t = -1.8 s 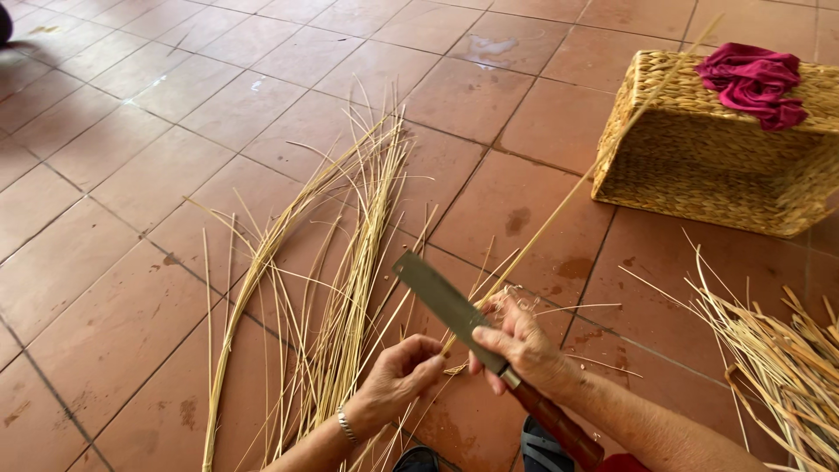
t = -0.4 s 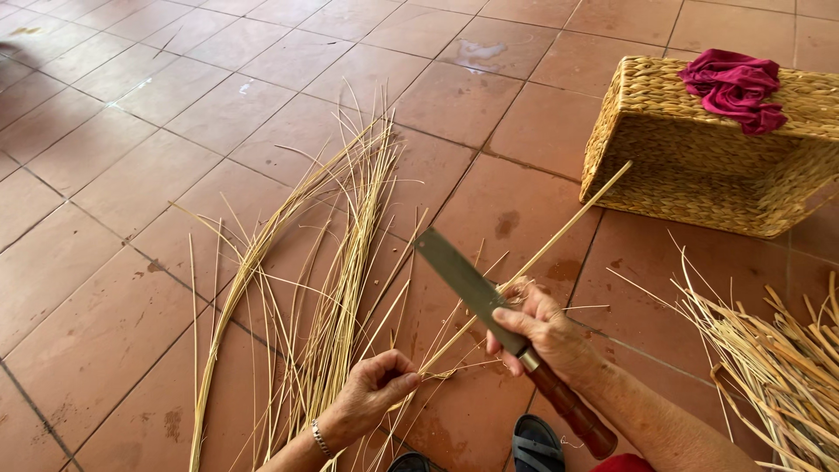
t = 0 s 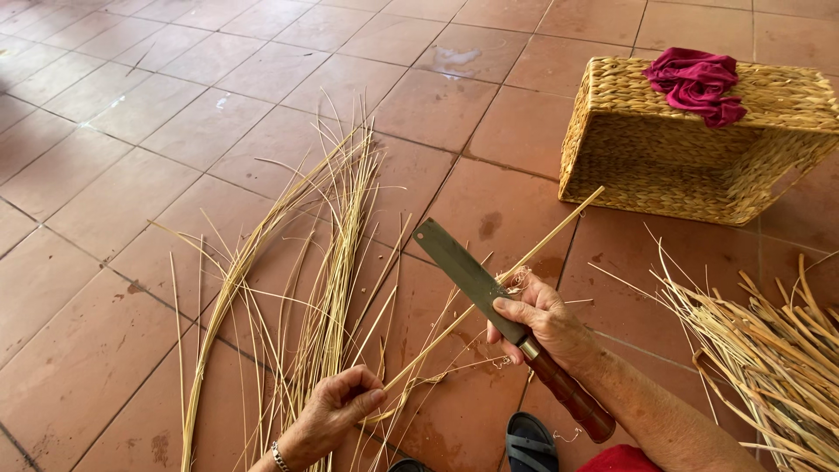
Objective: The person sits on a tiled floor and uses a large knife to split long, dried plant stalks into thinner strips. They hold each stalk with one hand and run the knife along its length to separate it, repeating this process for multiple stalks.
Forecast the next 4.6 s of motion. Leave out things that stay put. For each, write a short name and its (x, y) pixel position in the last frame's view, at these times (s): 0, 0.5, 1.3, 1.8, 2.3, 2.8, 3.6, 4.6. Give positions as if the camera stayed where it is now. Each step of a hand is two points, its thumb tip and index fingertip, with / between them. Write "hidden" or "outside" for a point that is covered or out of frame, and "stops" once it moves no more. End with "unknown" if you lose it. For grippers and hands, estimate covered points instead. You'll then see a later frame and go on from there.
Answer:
large knife with wooden handle: (509, 323) (508, 317) (484, 354) (502, 336) (578, 288) (555, 321) (483, 339) (489, 347)
long dried plant stalk: (459, 321) (438, 343) (444, 353) (431, 359) (379, 355) (140, 302) (503, 273) (516, 258)
left hand: (381, 395)/(379, 401) (386, 399)/(396, 394) (414, 390)/(414, 390) (397, 392)/(400, 397) (369, 374)/(377, 374) (216, 298)/(201, 294) (366, 328)/(376, 324) (412, 369)/(412, 366)
right hand: (502, 298)/(496, 290) (507, 294)/(504, 286) (473, 333)/(467, 330) (498, 309)/(484, 308) (581, 259)/(559, 249) (550, 288)/(525, 279) (476, 313)/(452, 287) (477, 321)/(463, 316)

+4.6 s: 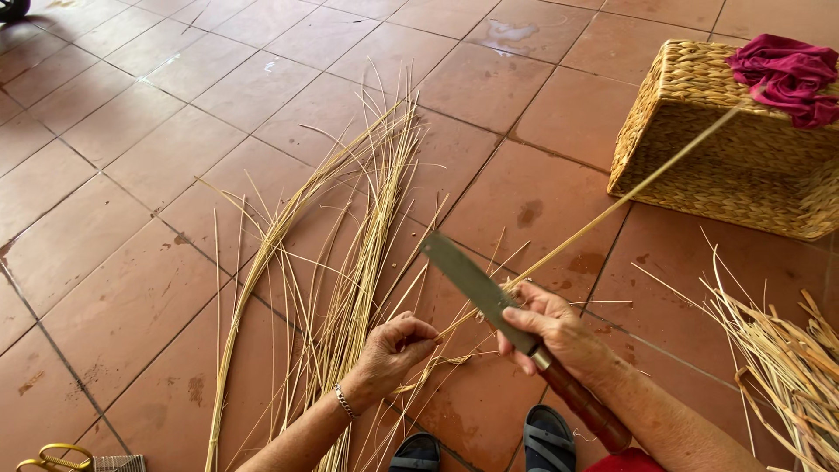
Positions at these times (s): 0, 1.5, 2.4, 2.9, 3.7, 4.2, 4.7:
large knife with wooden handle: (519, 336) (577, 309) (511, 330) (518, 323) (515, 327) stops
long dried plant stalk: (557, 249) (306, 282) (379, 309) (381, 315) (380, 318) (377, 318) (377, 310)
left hand: (437, 347)/(437, 344) (323, 275)/(327, 274) (459, 297)/(453, 297) (474, 297)/(475, 296) (476, 308)/(476, 309) (478, 310)/(472, 313) (480, 311)/(468, 312)
right hand: (509, 308)/(495, 301) (616, 262)/(541, 249) (524, 287)/(495, 340) (540, 304)/(488, 306) (546, 313)/(493, 325) (539, 311)/(493, 334) (537, 312)/(487, 327)

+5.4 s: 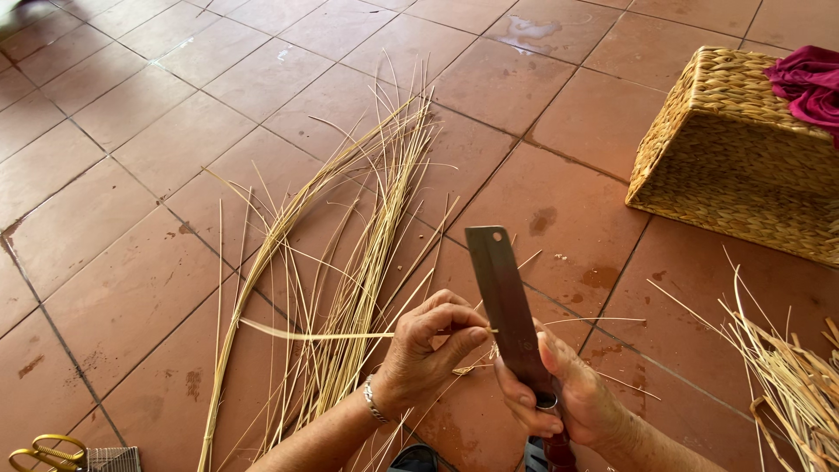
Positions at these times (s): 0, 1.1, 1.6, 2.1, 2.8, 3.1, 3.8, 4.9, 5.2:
large knife with wooden handle: (519, 349) (517, 353) (507, 350) (520, 341) (532, 398) (470, 418) (543, 372) (705, 337) (503, 379)
long dried plant stalk: (374, 336) (374, 344) (360, 364) (352, 387) (360, 371) (317, 382) (349, 375) (441, 339) (409, 358)
left hand: (484, 336)/(481, 327) (484, 351)/(469, 341) (480, 360)/(493, 330) (470, 343)/(463, 333) (450, 407)/(449, 406) (426, 429)/(423, 435) (414, 431)/(403, 449) (412, 352)/(424, 347) (448, 366)/(445, 357)
right hand: (553, 331)/(493, 326) (548, 325)/(526, 391) (532, 321)/(513, 394) (542, 305)/(510, 351) (565, 355)/(505, 382) (562, 386)/(501, 406) (585, 361)/(511, 375) (683, 349)/(579, 292) (539, 364)/(487, 349)

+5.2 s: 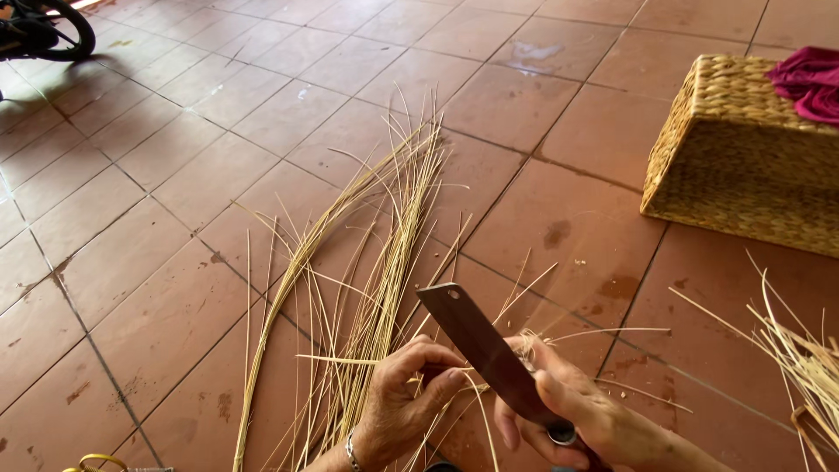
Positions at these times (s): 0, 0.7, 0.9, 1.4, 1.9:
large knife with wooden handle: (518, 387) (534, 344) (538, 337) (555, 313) (574, 301)
long dried plant stalk: (426, 368) (463, 349) (462, 345) (479, 311) (481, 304)
left hand: (464, 376)/(461, 367) (427, 328)/(434, 360) (427, 317)/(427, 355) (430, 312)/(426, 340) (427, 327)/(438, 329)
right hand: (552, 369)/(502, 359) (547, 301)/(503, 328) (546, 290)/(504, 316) (563, 272)/(527, 290) (586, 259)/(543, 272)

